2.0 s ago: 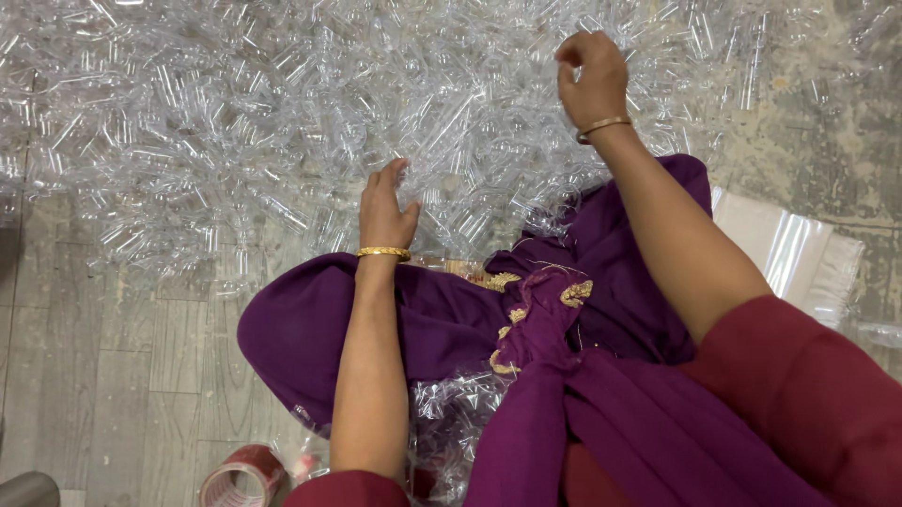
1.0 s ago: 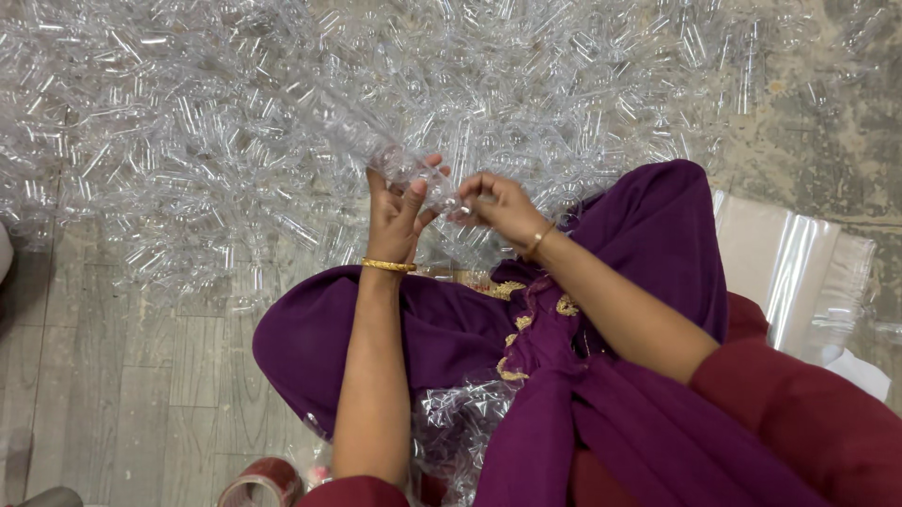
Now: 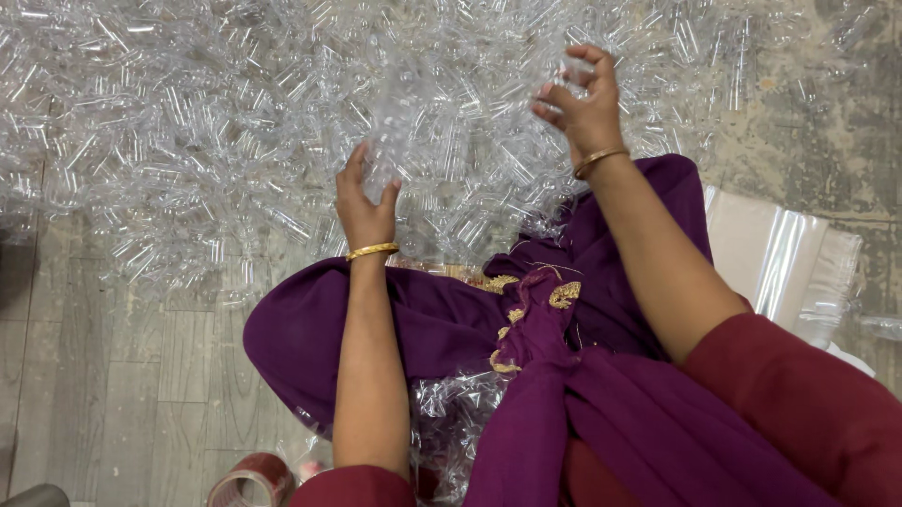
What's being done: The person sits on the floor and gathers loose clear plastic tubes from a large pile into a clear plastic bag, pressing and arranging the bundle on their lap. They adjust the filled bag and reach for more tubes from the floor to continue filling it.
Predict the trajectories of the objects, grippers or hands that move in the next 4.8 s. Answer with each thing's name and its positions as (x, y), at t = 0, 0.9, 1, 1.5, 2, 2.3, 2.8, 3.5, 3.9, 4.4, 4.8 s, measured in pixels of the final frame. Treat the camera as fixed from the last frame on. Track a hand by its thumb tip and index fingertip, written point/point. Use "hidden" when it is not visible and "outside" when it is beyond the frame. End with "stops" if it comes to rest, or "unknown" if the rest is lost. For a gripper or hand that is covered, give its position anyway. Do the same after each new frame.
stack of clear plastic tubes: (396, 127) (310, 143) (333, 142) (367, 95) (402, 84) (444, 96) (467, 107) (488, 87) (577, 77) (559, 109) (477, 121)
clear plastic bag: (451, 430) (451, 430) (451, 430) (451, 430) (451, 430) (451, 430) (451, 430) (451, 430) (437, 419) (516, 233) (467, 213)
left hand: (399, 182)/(365, 141) (366, 166)/(338, 129) (388, 172)/(360, 128) (441, 195)/(406, 134) (444, 192)/(407, 136) (455, 201)/(424, 144) (467, 216)/(446, 153) (478, 208)/(462, 144) (450, 362)/(466, 351) (498, 159)/(497, 99) (445, 191)/(430, 158)
right hand: (543, 92)/(570, 55) (499, 195)/(502, 153) (480, 217)/(489, 176) (448, 207)/(464, 177) (465, 204)/(454, 172) (468, 206)/(457, 179) (487, 177)/(491, 118) (476, 226)/(473, 181) (539, 191)/(548, 151) (518, 231)/(511, 182) (487, 229)/(492, 179)

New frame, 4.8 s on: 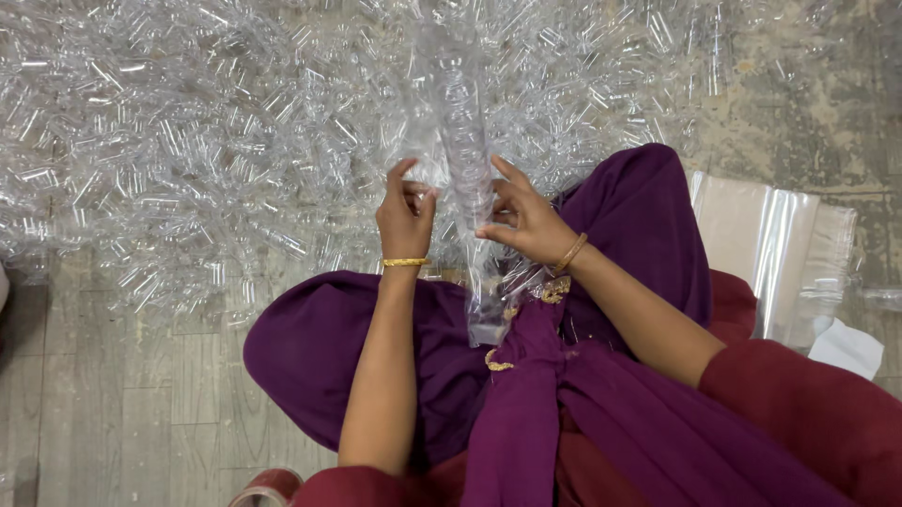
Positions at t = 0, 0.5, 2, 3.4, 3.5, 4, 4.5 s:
stack of clear plastic tubes: (462, 127) (470, 115) (521, 136) (506, 211) (508, 209) (501, 286) (526, 271)
clear plastic bag: (458, 218) (479, 242) (396, 186) (524, 195) (553, 197) (606, 216) (621, 269)
left hand: (437, 198)/(419, 167) (432, 195)/(418, 161) (297, 159)/(267, 101) (761, 186)/(812, 153) (801, 196)/(825, 182) outside (768, 276)/(841, 272)
right hand: (481, 233)/(482, 183) (480, 241)/(471, 189) (556, 212)/(553, 162) (610, 264)/(602, 225) (612, 252)/(594, 211) (600, 337)/(573, 301) (647, 333)/(624, 315)

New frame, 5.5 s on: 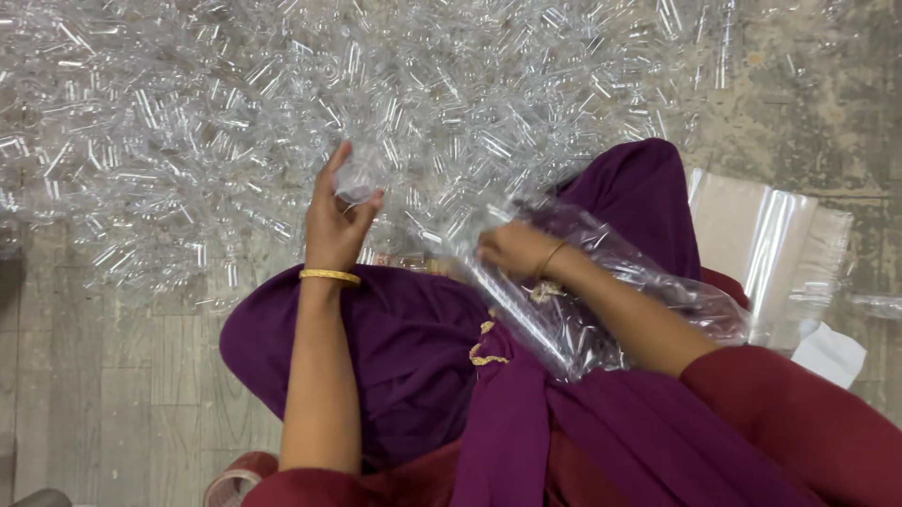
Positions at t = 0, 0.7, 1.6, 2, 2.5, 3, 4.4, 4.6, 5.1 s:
clear plastic bag: (585, 289) (562, 288) stops
stack of clear plastic tubes: (358, 176) (403, 167) (400, 176) (445, 177) (411, 150) (435, 140) (447, 134) (440, 134) (482, 137)
left hand: (387, 196)/(348, 133) (425, 170)/(406, 141) (423, 182)/(395, 152) (433, 207)/(418, 166) (394, 186)/(370, 147) (403, 191)/(385, 151) (409, 191)/(391, 150) (396, 193)/(376, 156) (414, 202)/(402, 161)
right hand: (483, 248)/(485, 251) (501, 100)/(496, 80) (493, 158)/(501, 118) (493, 142)/(485, 92) (483, 171)/(465, 142) (490, 112)/(484, 101) (513, 121)/(521, 95) (528, 128)/(537, 92) (552, 121)/(537, 87)

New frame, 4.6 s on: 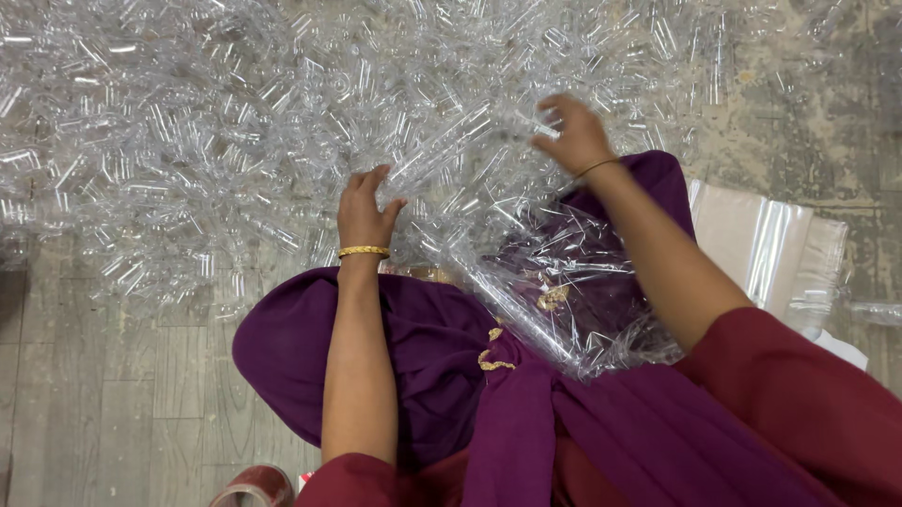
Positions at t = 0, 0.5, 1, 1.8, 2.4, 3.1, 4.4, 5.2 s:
clear plastic bag: (571, 289) (571, 289) (571, 289) (571, 289) (571, 289) (571, 289) (574, 298) (585, 206)
stack of clear plastic tubes: (448, 146) (491, 148) (442, 96) (446, 99) (469, 107) (476, 113) (659, 99) (790, 220)
left hand: (404, 203)/(386, 167) (422, 212)/(411, 172) (436, 195)/(414, 151) (439, 196)/(419, 156) (444, 206)/(429, 164) (446, 211)/(431, 166) (571, 234)/(575, 222) (656, 216)/(654, 193)
right hand: (533, 141)/(541, 106) (560, 131)/(544, 99) (494, 153)/(497, 107) (459, 216)/(445, 175) (473, 175)/(487, 108) (499, 144)/(519, 82) (634, 194)/(662, 145) (791, 292)/(828, 264)

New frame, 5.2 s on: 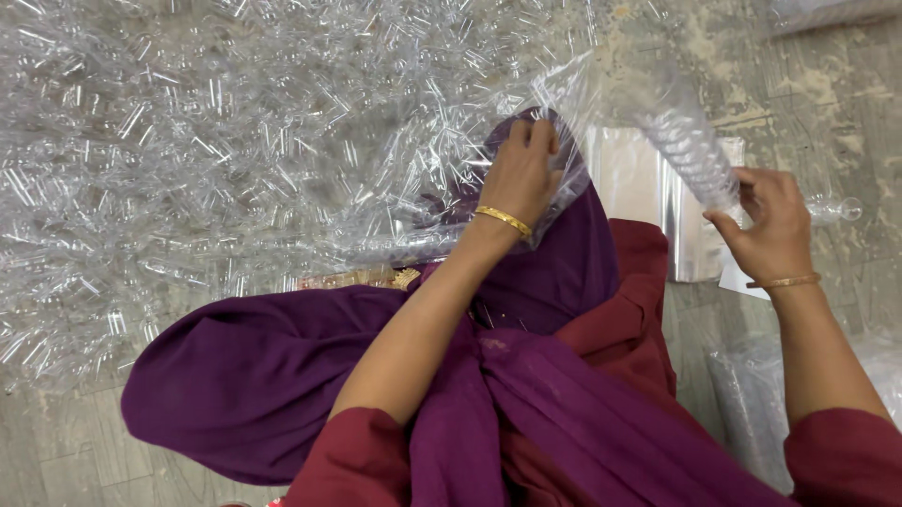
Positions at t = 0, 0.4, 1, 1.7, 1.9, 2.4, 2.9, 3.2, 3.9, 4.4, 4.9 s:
clear plastic bag: (472, 176) (469, 171) (485, 182) (494, 233) (528, 257) (437, 275) stops
stack of clear plastic tubes: (688, 144) (651, 173) (473, 208) (444, 265) stops
stack of clear plastic tubes: hidden hidden hidden hidden hidden hidden hidden (281, 172) (366, 178) (337, 183) (342, 187)
left hand: (558, 168)/(550, 146) (557, 125)/(567, 108) (701, 148)/(705, 130) (719, 213)/(738, 148) (552, 178)/(564, 135) (286, 221)/(225, 186) (290, 196)/(264, 147) (299, 182)/(262, 146) (360, 200)/(349, 169) (342, 191)/(322, 159) (337, 187)/(327, 159)
right hand: (708, 214)/(735, 179) (716, 221)/(720, 181) (580, 204)/(559, 175) (604, 357)/(586, 300) (646, 333)/(637, 281) (489, 83)/(491, 40) (428, 160)/(427, 139) (389, 169)/(383, 141) (387, 156)/(386, 135) (407, 147)/(394, 122) (368, 163)/(338, 136)

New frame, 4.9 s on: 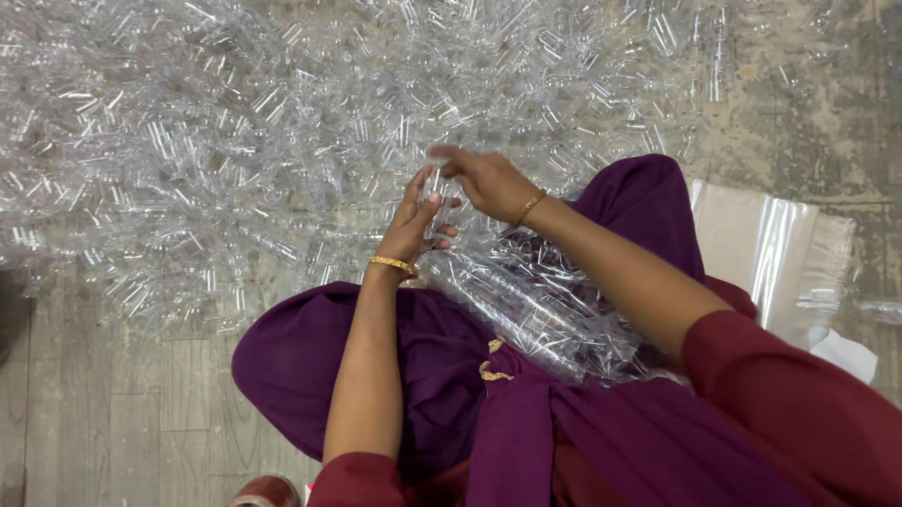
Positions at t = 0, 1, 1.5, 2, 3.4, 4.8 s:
stack of clear plastic tubes: (437, 194) (418, 173) (413, 173) (419, 175) (393, 162) (435, 172)
left hand: (436, 194)/(426, 165) (417, 184)/(400, 146) (407, 180)/(395, 149) (428, 190)/(411, 153) (395, 195)/(363, 149) (425, 227)/(405, 178)
right hand: (466, 176)/(444, 146) (429, 152)/(432, 141) (466, 168)/(484, 153) (427, 149)/(439, 141) (455, 143)/(448, 95) (461, 133)/(446, 117)

